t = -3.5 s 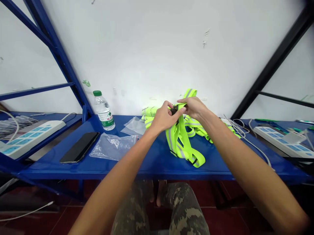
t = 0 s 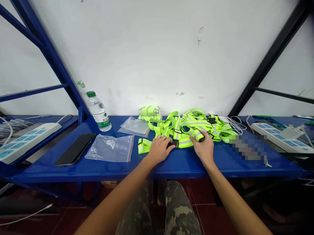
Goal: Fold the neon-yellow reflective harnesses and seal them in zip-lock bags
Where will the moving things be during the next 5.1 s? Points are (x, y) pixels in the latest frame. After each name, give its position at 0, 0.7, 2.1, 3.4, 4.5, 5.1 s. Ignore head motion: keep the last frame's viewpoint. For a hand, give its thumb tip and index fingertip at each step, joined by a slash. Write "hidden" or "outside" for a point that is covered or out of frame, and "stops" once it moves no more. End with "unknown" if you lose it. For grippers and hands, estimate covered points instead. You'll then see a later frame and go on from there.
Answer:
neon-yellow reflective harness: (174, 136) (167, 134) (164, 137) (172, 134) (168, 139) (170, 133)
left hand: (176, 147)/(172, 144) (167, 144)/(169, 133) (144, 158)/(150, 143) (186, 153)/(181, 140) (180, 167)/(181, 153) (180, 152)/(178, 143)
right hand: (190, 137)/(196, 131) (178, 146)/(170, 143) (170, 150)/(166, 147) (186, 140)/(182, 139) (174, 107)/(176, 107) (180, 138)/(179, 142)

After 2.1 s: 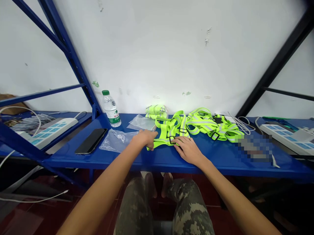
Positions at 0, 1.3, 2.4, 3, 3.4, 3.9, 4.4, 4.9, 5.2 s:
neon-yellow reflective harness: (170, 133) (177, 130) (173, 135) (175, 130) stops
left hand: (150, 151)/(156, 138) (190, 148)/(185, 136) (184, 160)/(185, 148) (185, 147)/(183, 139) (184, 147)/(186, 138) (187, 152)/(182, 136) (175, 147)/(177, 137) (177, 143)/(178, 137) (178, 146)/(178, 137)
right hand: (175, 145)/(171, 142) (190, 136)/(187, 135) (180, 105)/(181, 105) (185, 134)/(184, 138) (183, 132)/(180, 130) (184, 145)/(179, 136) (184, 146)/(176, 141) (180, 149)/(175, 142) (182, 145)/(178, 141)

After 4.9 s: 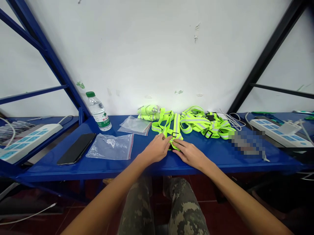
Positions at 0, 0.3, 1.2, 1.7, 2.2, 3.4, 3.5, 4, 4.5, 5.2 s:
neon-yellow reflective harness: (170, 131) (170, 130) (172, 135) (169, 134) (175, 137) (172, 135) (172, 136) (171, 133) stops
left hand: (171, 145)/(172, 138) (173, 148)/(172, 139) (170, 140)/(172, 142) (168, 139)/(171, 138) (171, 140)/(173, 141) (172, 143)/(174, 141) (172, 143)/(174, 141) (171, 139)/(173, 139) (171, 135)/(168, 136) (169, 126)/(166, 129)
right hand: (175, 151)/(170, 144) (176, 147)/(172, 142) (178, 137)/(178, 136) (173, 134)/(170, 134) (168, 129)/(170, 130) (163, 123)/(165, 122) (163, 124)/(167, 120) (173, 154)/(170, 145) (173, 147)/(171, 144) (173, 131)/(173, 134)

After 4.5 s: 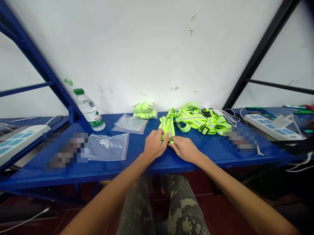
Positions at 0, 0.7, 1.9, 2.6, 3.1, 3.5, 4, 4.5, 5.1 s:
neon-yellow reflective harness: (168, 129) (168, 131) (167, 131) (165, 136) (165, 137) (167, 134) (165, 135) (164, 140) (166, 135)
left hand: (167, 133)/(164, 134) (164, 124)/(162, 127) (164, 135)/(163, 134) (160, 125)/(159, 130) (159, 127)/(159, 127) (162, 129)/(163, 127) (159, 123)/(159, 125) (158, 129)/(157, 122) (160, 129)/(165, 121)
right hand: (169, 146)/(168, 142) (169, 129)/(170, 132) (165, 146)/(167, 140) (166, 128)/(167, 134) (165, 143)/(165, 137) (167, 141)/(168, 137) (166, 128)/(168, 133) (161, 145)/(162, 134) (163, 140)/(163, 133)

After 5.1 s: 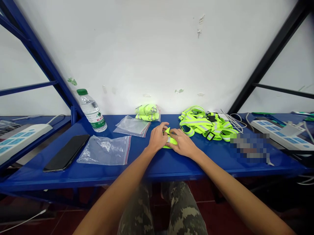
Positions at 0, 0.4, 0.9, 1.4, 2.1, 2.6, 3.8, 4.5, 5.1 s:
neon-yellow reflective harness: (170, 140) (171, 138) (166, 139) (164, 133) (166, 133) (168, 131) (164, 133) (165, 136) (164, 136)
clear zip-lock bag: (133, 125) (133, 125) (133, 125) (134, 128) (139, 129) (141, 130) (143, 132) (142, 126) (143, 124)
left hand: (164, 133)/(169, 125) (167, 139)/(169, 127) (162, 135)/(159, 124) (149, 131)/(150, 125) (154, 134)/(156, 126) (152, 138)/(156, 136) (157, 136)/(155, 125) (160, 130)/(161, 122) (161, 129)/(163, 124)
right hand: (166, 144)/(167, 137) (168, 142)/(168, 131) (163, 145)/(163, 134) (161, 141)/(163, 128) (163, 140)/(167, 130) (165, 137)/(168, 128) (163, 139)/(165, 129) (161, 141)/(162, 132) (160, 142)/(160, 133)

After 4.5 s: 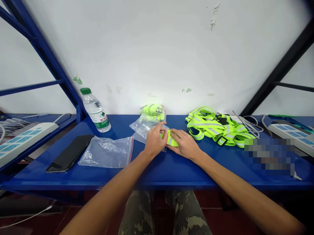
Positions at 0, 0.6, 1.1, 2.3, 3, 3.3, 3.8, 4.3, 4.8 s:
neon-yellow reflective harness: (171, 138) (171, 139) (169, 140) (174, 132) (171, 138) (173, 131) (173, 130) (177, 128) (175, 130)
clear zip-lock bag: (147, 127) (148, 126) (148, 125) (156, 118) (151, 121) (162, 118) (163, 118) (167, 117) (166, 117)
left hand: (166, 132)/(167, 124) (167, 131)/(169, 126) (166, 130)/(167, 125) (171, 132)/(173, 125) (168, 131)/(170, 126) (167, 133)/(168, 128) (167, 133)/(168, 133) (177, 137)/(172, 129) (169, 133)/(171, 130)
right hand: (167, 145)/(168, 134) (165, 145)/(166, 136) (164, 146)/(165, 139) (171, 135)/(172, 129) (167, 144)/(166, 134) (171, 137)/(173, 130) (172, 135)/(174, 130) (180, 124)/(182, 127) (175, 130)/(180, 132)

